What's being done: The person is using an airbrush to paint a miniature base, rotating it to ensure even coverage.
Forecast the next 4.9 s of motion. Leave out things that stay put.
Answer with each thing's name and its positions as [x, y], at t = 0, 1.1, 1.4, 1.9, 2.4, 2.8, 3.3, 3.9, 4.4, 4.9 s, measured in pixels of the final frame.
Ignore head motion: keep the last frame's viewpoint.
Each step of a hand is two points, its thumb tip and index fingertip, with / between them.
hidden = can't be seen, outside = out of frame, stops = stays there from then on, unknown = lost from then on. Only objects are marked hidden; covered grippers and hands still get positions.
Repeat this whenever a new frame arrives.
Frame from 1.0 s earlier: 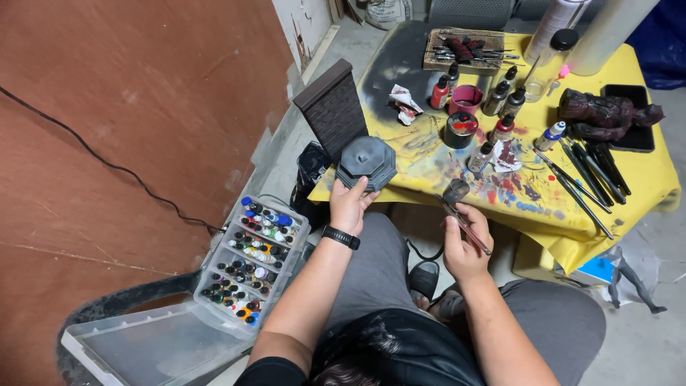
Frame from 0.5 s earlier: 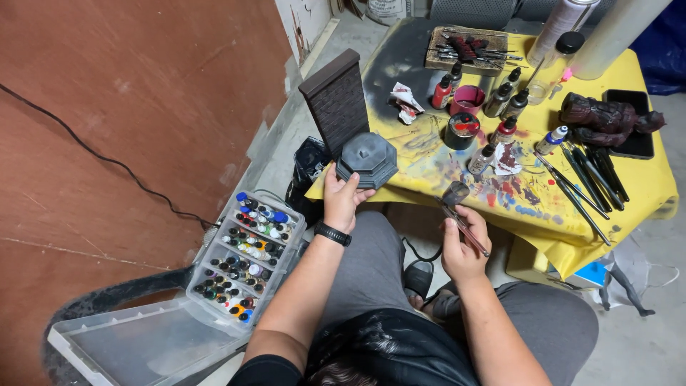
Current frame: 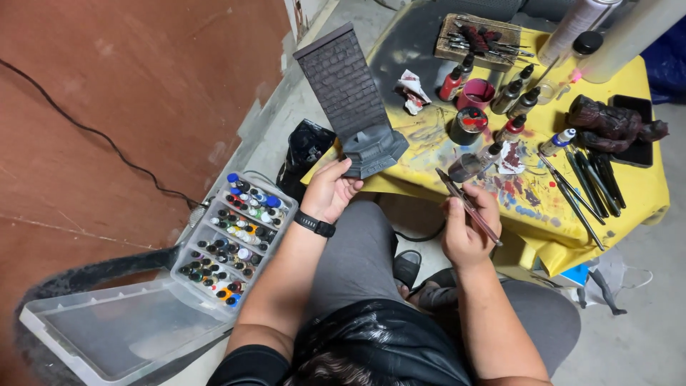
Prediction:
gray miniature base with brick wall: [352, 107] [246, 163] [263, 161] [273, 158] [276, 159] [280, 157] [289, 159] [290, 159] [291, 160] [297, 162]
red-handled airbrush with paint cup: [465, 199] [433, 204] [390, 194] [344, 177] [346, 182] [347, 180] [347, 181] [347, 181] [346, 183] [353, 173]
left hand: [350, 160]/[351, 161] [265, 212]/[266, 205] [280, 212]/[280, 203] [287, 214]/[291, 198] [292, 214]/[296, 200] [293, 214]/[297, 200] [300, 216]/[302, 202] [300, 217]/[302, 203] stops
right hand: [457, 198]/[466, 186] [425, 204]/[432, 193] [384, 195]/[389, 183] [337, 178]/[338, 167] [339, 183]/[341, 172] [341, 181]/[342, 170] [340, 183]/[342, 174] [340, 183]/[343, 174] [339, 184]/[342, 175] [344, 174]/[346, 162]

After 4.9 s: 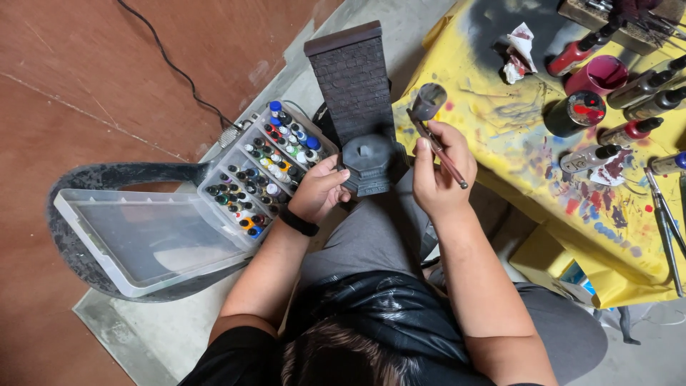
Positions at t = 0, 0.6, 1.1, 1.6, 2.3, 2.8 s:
gray miniature base with brick wall: [358, 106] [379, 122] stops
red-handled airbrush with paint cup: [434, 139] [434, 114] [432, 115] [433, 115] [415, 127] [416, 126]
left hand: [350, 172]/[354, 158] [363, 180]/[369, 172] stops
right hand: [423, 137]/[430, 124] [428, 114]/[433, 104] [424, 116]/[431, 109] [423, 117]/[431, 110] [405, 126]/[412, 117] [407, 130]/[416, 119]

